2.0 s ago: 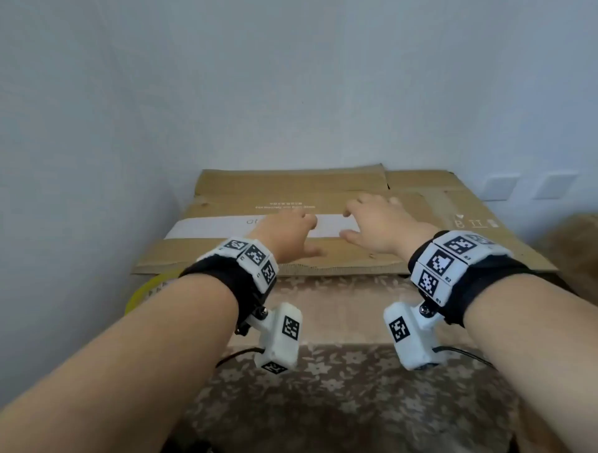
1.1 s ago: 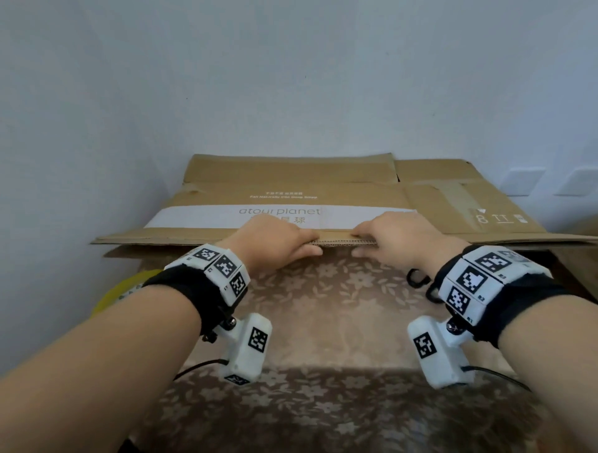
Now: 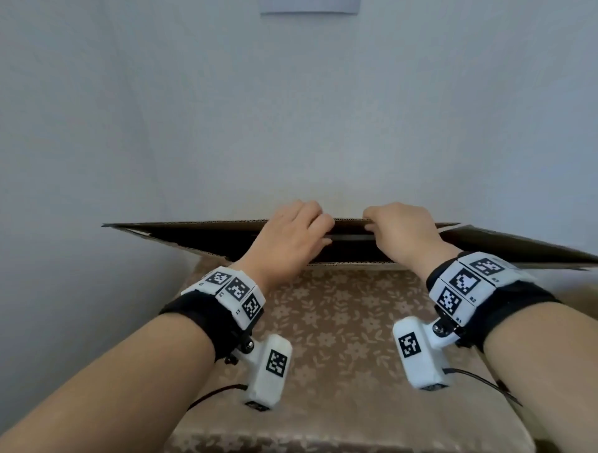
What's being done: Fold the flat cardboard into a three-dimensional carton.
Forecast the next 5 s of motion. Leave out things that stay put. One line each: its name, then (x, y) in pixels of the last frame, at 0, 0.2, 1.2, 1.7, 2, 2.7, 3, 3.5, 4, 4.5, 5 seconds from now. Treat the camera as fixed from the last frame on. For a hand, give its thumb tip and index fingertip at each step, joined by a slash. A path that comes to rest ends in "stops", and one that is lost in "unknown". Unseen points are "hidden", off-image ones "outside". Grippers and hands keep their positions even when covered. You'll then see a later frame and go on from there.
brown cardboard carton: (346, 243) (343, 213) outside outside (385, 9) (370, 79) (363, 100) outside outside (340, 199) (386, 314)
left hand: (327, 239)/(324, 226) (309, 261)/(311, 247) (150, 61)/(146, 34) (166, 21)/outside (221, 87)/outside outside (359, 188)/(311, 206) (111, 22)/(127, 32) outside (62, 16)/outside (224, 129)/(217, 141)
right hand: (378, 222)/(375, 228) (382, 195)/(377, 200) outside outside (563, 12)/(534, 22) outside (531, 18)/outside outside outside outside (560, 122)/(542, 135)

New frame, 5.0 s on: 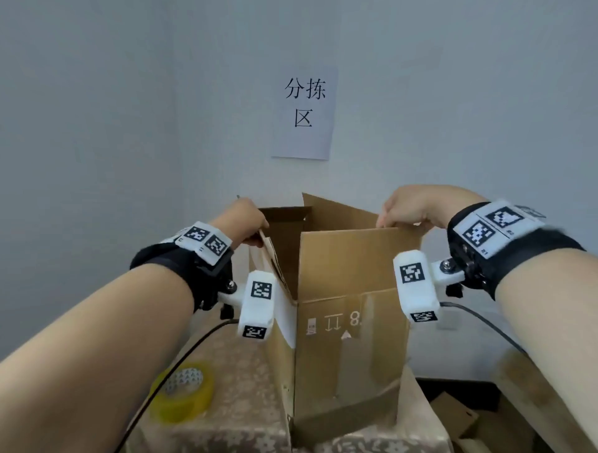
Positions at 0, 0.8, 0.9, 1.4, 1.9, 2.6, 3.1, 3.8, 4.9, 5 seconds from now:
brown cardboard carton: (332, 308) (328, 311) (318, 320) (320, 323) (319, 328) (319, 314) (322, 281) (338, 272) (325, 265) (326, 264)
left hand: (264, 225)/(262, 229) (304, 237)/(285, 233) (292, 238)/(268, 235) (336, 290)/(311, 262) (335, 309)/(306, 305) (258, 237)/(263, 222) (266, 207)/(271, 185) (315, 219)/(318, 217) (263, 205)/(259, 198) (278, 201)/(276, 195)
right hand: (383, 229)/(385, 233) (376, 203)/(394, 233) (357, 218)/(379, 236) (323, 276)/(337, 290) (330, 296)/(341, 308) (256, 269)/(273, 247) (334, 219)/(335, 226) (401, 238)/(447, 205) (360, 234)/(351, 206) (354, 230)/(349, 202)

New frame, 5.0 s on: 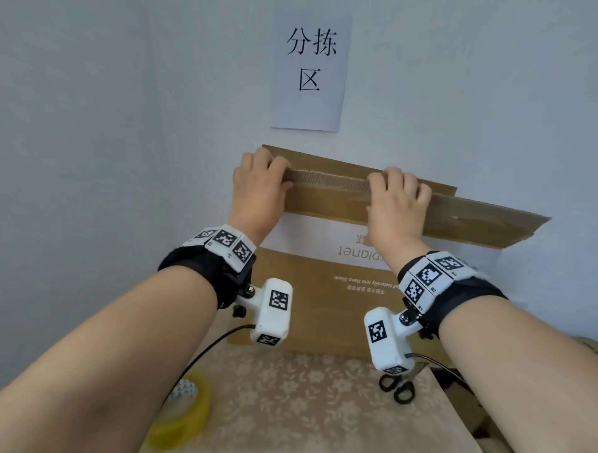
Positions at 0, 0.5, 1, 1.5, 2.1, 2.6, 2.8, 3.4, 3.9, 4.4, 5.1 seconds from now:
brown cardboard carton: (346, 262) (367, 250) (284, 263) (294, 310) (294, 304) (301, 320) (299, 326) (296, 328) (300, 324) (304, 333) (314, 302)
left hand: (286, 182)/(282, 174) (355, 177)/(334, 130) (337, 242)/(329, 246) (314, 317)/(287, 283) (237, 219)/(187, 166) (249, 239)/(251, 234) (251, 255)/(263, 249) (244, 242)/(260, 266) (279, 278)/(245, 253) (267, 271)/(210, 265) (245, 217)/(217, 220)
right hand: (380, 218)/(374, 182) (426, 166)/(424, 150) (384, 227)/(396, 220) (392, 249)/(397, 245) (392, 240)/(396, 229) (389, 236)/(373, 204) (369, 228)/(350, 199) (326, 264)/(313, 260) (321, 276)/(332, 254) (331, 282)/(330, 300) (316, 236)/(310, 231)

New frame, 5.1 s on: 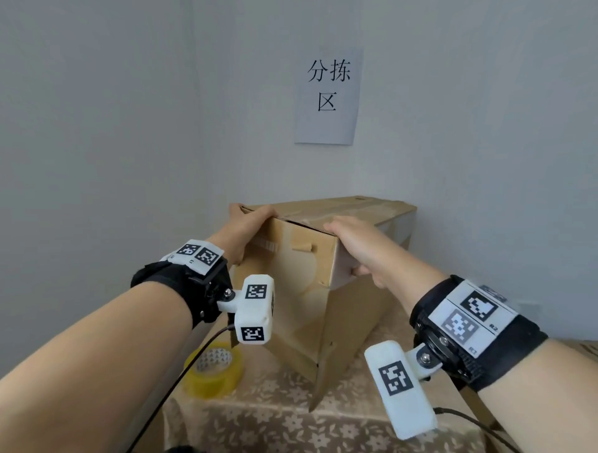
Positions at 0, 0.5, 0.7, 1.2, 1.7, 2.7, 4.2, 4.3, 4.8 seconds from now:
brown cardboard carton: (325, 276) (314, 281) (314, 280) (315, 272) (359, 259) (345, 282) (365, 275) (367, 272) (360, 267)
left hand: (274, 211)/(253, 214) (271, 212)/(240, 211) (261, 212)/(238, 222) (253, 205)/(240, 211) (281, 209)/(273, 214) (264, 231)/(275, 233) (271, 249)/(253, 239) (311, 262)/(296, 228) (393, 267)/(378, 238)
right hand: (326, 223)/(322, 221) (337, 254)/(346, 231) (331, 250)/(366, 229) (333, 235)/(362, 205) (349, 232)/(374, 200) (313, 257)/(328, 240) (301, 272)/(311, 247) (307, 265)/(312, 245) (401, 260)/(396, 237)

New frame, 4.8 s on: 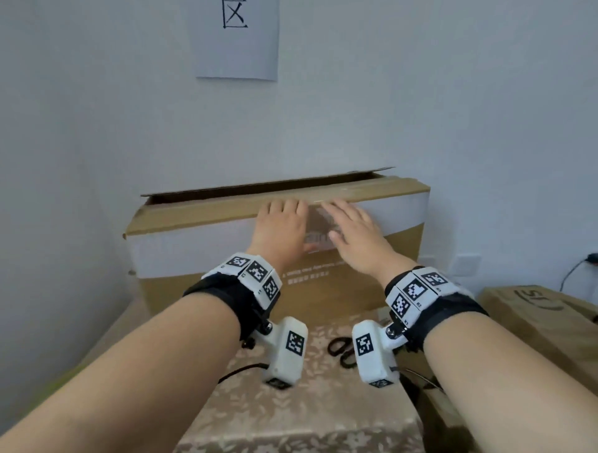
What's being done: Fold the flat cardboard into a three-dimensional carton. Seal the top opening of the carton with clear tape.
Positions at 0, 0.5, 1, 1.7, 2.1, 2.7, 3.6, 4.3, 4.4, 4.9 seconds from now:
brown cardboard carton: (280, 243) (268, 247) (257, 250) (261, 246) (271, 255) (295, 251) (280, 262) (284, 270) (287, 269) (286, 264)
left hand: (321, 240)/(302, 203) (368, 240)/(347, 202) (358, 245)/(337, 216) (356, 249)/(339, 221) (332, 268)/(337, 257) (193, 262)/(174, 238) (210, 236)/(190, 245) (197, 241)/(184, 246) (187, 243)/(182, 244) (155, 258)/(162, 248)
right hand: (331, 230)/(324, 199) (415, 256)/(407, 270) (420, 259)/(413, 283) (419, 258)/(408, 273) (365, 255)/(372, 230) (244, 246)/(248, 227) (358, 220)/(378, 217) (256, 234)/(271, 219) (214, 241)/(223, 232) (164, 292)/(191, 262)

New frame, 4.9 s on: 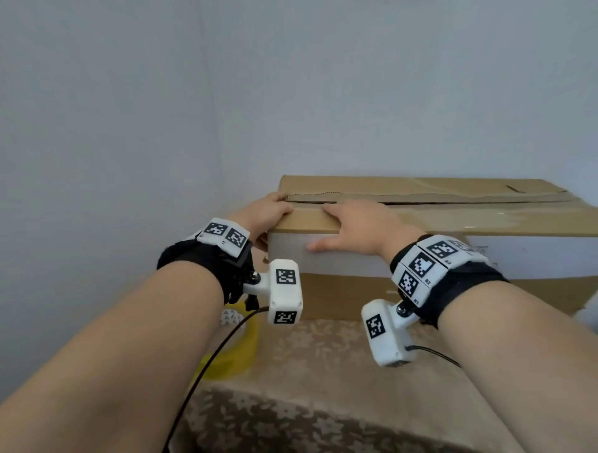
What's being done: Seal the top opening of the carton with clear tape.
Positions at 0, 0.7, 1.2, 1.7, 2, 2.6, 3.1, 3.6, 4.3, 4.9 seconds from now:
brown cardboard carton: (430, 238) (444, 251) stops
yellowish clear tape roll: (230, 341) (234, 350) (213, 305) (266, 124) (368, 163) (362, 153) (348, 152) (357, 146) (362, 179) (381, 181)
left hand: (291, 207)/(296, 197) (265, 337)/(246, 298) (237, 274)/(226, 256) (269, 117)/(280, 56) (321, 114)/(329, 113) (280, 121)/(320, 157) (307, 149)/(311, 165) (346, 154)/(344, 155) (344, 118)/(361, 127) (346, 153)/(341, 95)
right hand: (305, 247)/(324, 218) (287, 243)/(286, 219) (288, 232)/(285, 208) (266, 173)/(271, 147) (347, 129)/(337, 152) (413, 108)/(371, 131) (355, 158)/(355, 144) (388, 129)/(369, 137) (389, 87)/(367, 134) (437, 132)/(371, 179)

